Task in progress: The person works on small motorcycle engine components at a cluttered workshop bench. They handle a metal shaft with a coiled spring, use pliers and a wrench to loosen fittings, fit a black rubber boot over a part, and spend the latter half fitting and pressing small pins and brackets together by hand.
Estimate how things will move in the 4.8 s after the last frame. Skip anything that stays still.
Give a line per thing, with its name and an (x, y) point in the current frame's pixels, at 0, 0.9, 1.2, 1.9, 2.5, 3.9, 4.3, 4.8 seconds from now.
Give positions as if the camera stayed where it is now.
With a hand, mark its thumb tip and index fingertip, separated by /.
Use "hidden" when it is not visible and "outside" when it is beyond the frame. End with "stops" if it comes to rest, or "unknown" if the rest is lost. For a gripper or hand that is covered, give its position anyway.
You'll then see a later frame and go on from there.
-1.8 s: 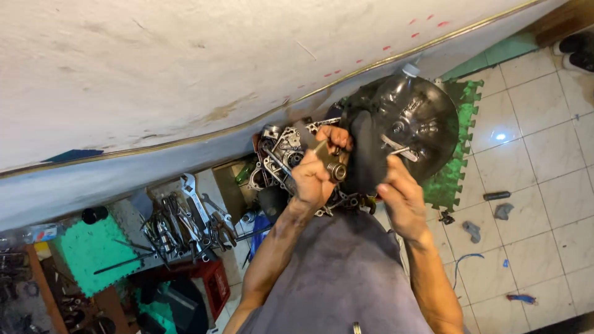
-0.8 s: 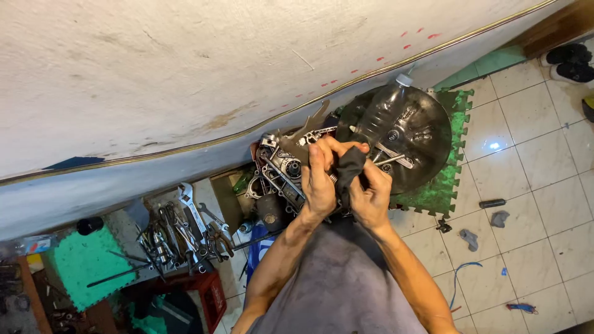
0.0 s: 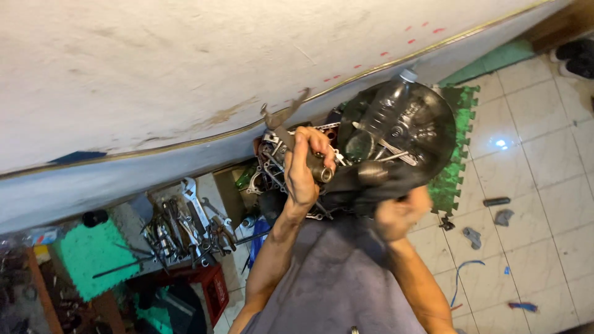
metal shift lever shaft with coiled spring: (311, 161) (316, 174) (342, 165) (339, 166) (343, 159) (345, 172) (351, 176) (352, 175)
black cloth rag: (371, 188) (421, 181) (352, 194) (356, 184) (370, 174) (373, 191) stops
left hand: (297, 133)/(311, 146) (328, 168)/(332, 183) (345, 158)/(342, 160) (347, 156)/(340, 168) (363, 155)/(346, 168) (348, 183)/(353, 168) (349, 184)/(352, 176) (354, 187)/(354, 175)
right hand: (383, 182)/(381, 181) (434, 158)/(427, 156) (354, 184)/(347, 169) (357, 194)/(355, 192) (363, 191)/(368, 162) (359, 194)/(380, 174) (371, 195)/(390, 191) (373, 187)/(388, 183)

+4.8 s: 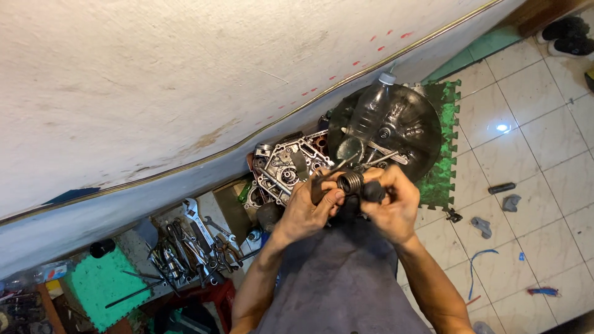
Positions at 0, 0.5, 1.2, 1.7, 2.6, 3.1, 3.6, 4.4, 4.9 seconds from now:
metal shift lever shaft with coiled spring: (338, 183) (338, 194) (325, 188) (326, 188) (332, 189) (338, 194) (322, 194) (312, 183) (329, 188)
black cloth rag: (364, 197) (362, 209) (355, 205) (351, 205) (352, 206) (358, 204) (347, 206) (357, 195) (365, 183)
left hand: (341, 195)/(340, 182) (331, 200)/(319, 173) (333, 180)/(344, 181) (336, 182)/(341, 177) (336, 184)/(335, 180) (348, 209)/(346, 192) (324, 177)/(334, 179) (316, 170)/(329, 174) (352, 202)/(349, 178)
right hand: (359, 193)/(374, 188) (358, 219)/(378, 206) (344, 216)/(361, 206) (346, 206)/(360, 194) (340, 219)/(361, 201) (345, 209)/(364, 199) (331, 208)/(352, 209) (360, 206)/(367, 197) (353, 196)/(362, 180)

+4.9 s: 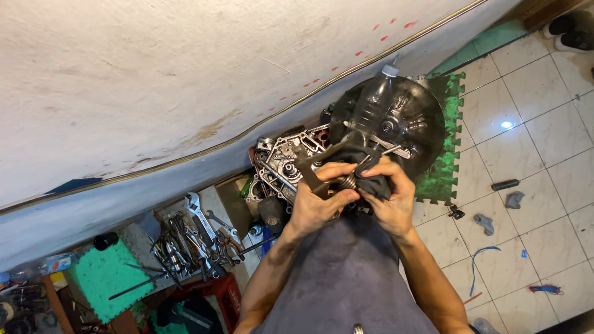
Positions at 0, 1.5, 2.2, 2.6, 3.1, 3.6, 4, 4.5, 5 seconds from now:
metal shift lever shaft with coiled spring: (331, 179) (313, 170) (318, 177) (331, 188) (320, 194) (323, 195) (316, 208) (297, 211) (262, 184)
black cloth rag: (368, 174) (379, 159) (374, 162) (355, 169) (351, 177) (357, 174) (377, 182) (363, 158) (324, 181)
left hand: (355, 194)/(352, 169) (328, 163)/(338, 179) (336, 174)/(344, 186) (350, 206)/(346, 219) (335, 211)/(331, 221) (339, 217)/(334, 226) (330, 231)/(325, 236) (312, 236)/(306, 240) (265, 180)/(276, 186)
right hand: (356, 188)/(365, 172) (388, 148)/(388, 136) (375, 138)/(388, 126) (353, 183)/(344, 151) (352, 182)/(344, 170) (351, 182)/(346, 172) (391, 178)/(372, 160) (370, 150)/(364, 140) (326, 178)/(326, 161)

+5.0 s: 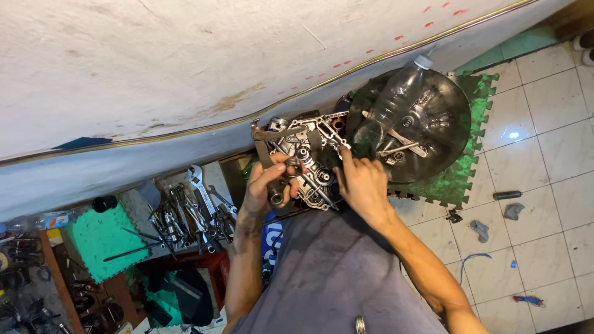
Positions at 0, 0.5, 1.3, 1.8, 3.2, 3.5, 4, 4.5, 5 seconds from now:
metal shift lever shaft with coiled spring: (276, 167) (328, 159) (335, 169) (351, 164) (341, 159) (354, 153) (364, 160) (364, 156) (361, 156)
black cloth rag: (342, 172) (372, 169) (372, 169) hidden hidden hidden hidden hidden hidden
left hand: (279, 163)/(289, 170) (334, 166)/(338, 162) (307, 141)/(342, 145) (371, 192)/(359, 138) (356, 171)/(348, 137) (362, 178)/(370, 159) (356, 186)/(378, 162) (365, 172)/(368, 139) (360, 168)/(359, 146)
right hand: (340, 168)/(342, 150) (355, 169)/(352, 150) (352, 182)/(360, 173) (381, 172)/(385, 163) (365, 183)/(371, 167) (376, 162)/(376, 153) (376, 173)/(376, 163) (373, 160)/(376, 150) (373, 160)/(366, 159)

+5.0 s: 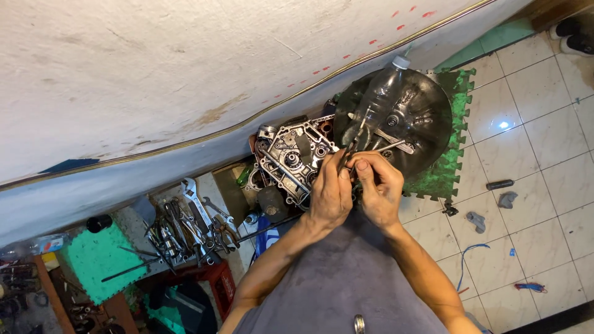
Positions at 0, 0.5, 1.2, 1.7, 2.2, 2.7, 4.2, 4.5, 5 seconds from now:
metal shift lever shaft with coiled spring: (346, 160) (347, 165) (326, 154) (338, 155) (324, 152) (295, 153) (334, 151) (335, 166) (336, 182)
black cloth rag: hidden hidden hidden hidden hidden (332, 177) (360, 154) (368, 140) (349, 165)
left hand: (345, 171)/(343, 149) (344, 179)/(341, 160) (327, 160)/(341, 150) (339, 166)/(350, 158) (325, 160)/(337, 157) (289, 158)/(302, 159) (342, 161)/(340, 155) (334, 172)/(337, 164) (338, 168)/(342, 163)
right hand: (357, 163)/(351, 162) (359, 166)/(350, 169) (347, 161)/(348, 153) (350, 182)/(346, 157) (338, 177)/(332, 158) (318, 200)/(304, 189) (360, 161)/(360, 153) (390, 124)/(382, 111) (345, 153)/(345, 153)

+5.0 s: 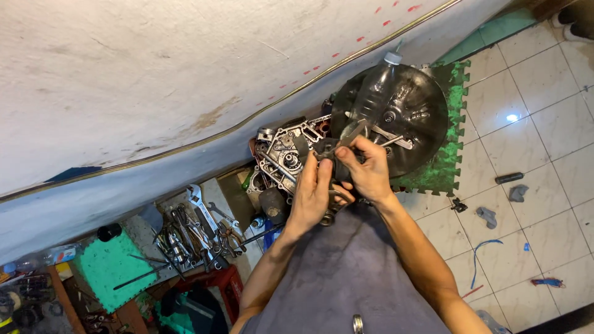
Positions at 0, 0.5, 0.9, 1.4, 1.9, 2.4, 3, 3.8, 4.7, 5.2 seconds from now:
metal shift lever shaft with coiled spring: (328, 178) (326, 185) (321, 178) (269, 175) (301, 166) (324, 155) (319, 155) (312, 146) stops
black cloth rag: (343, 162) (342, 167) (339, 175) (431, 134) (406, 190) (389, 195) (396, 194) (416, 199) (399, 175) (400, 175)
clear plastic bottle: (373, 95) (373, 95) (373, 95) (373, 95) (373, 95) (373, 95) (373, 95) (414, 89) (441, 123) (436, 116)
metal shaft with flat silver arm: (389, 136) (389, 136) (389, 136) (389, 136) (389, 136) (389, 136) (389, 136) (389, 136) (373, 134) (360, 135)
left hand: (331, 165)/(336, 160) (332, 168)/(333, 169) (318, 156)/(320, 167) (258, 166)/(269, 166) (293, 153)/(300, 157) (325, 146)/(327, 153) (319, 154)/(316, 156) (401, 131)/(384, 94) (361, 133)/(368, 120) (353, 116)/(353, 116)
right hand: (338, 151)/(338, 150) (340, 143)/(336, 142) (332, 157)/(335, 162) (463, 107)/(453, 127) (425, 162)/(419, 169) (403, 166)/(397, 175) (398, 168)/(398, 166) (428, 176)/(425, 178) (396, 152)/(410, 125) (391, 148)/(413, 120)

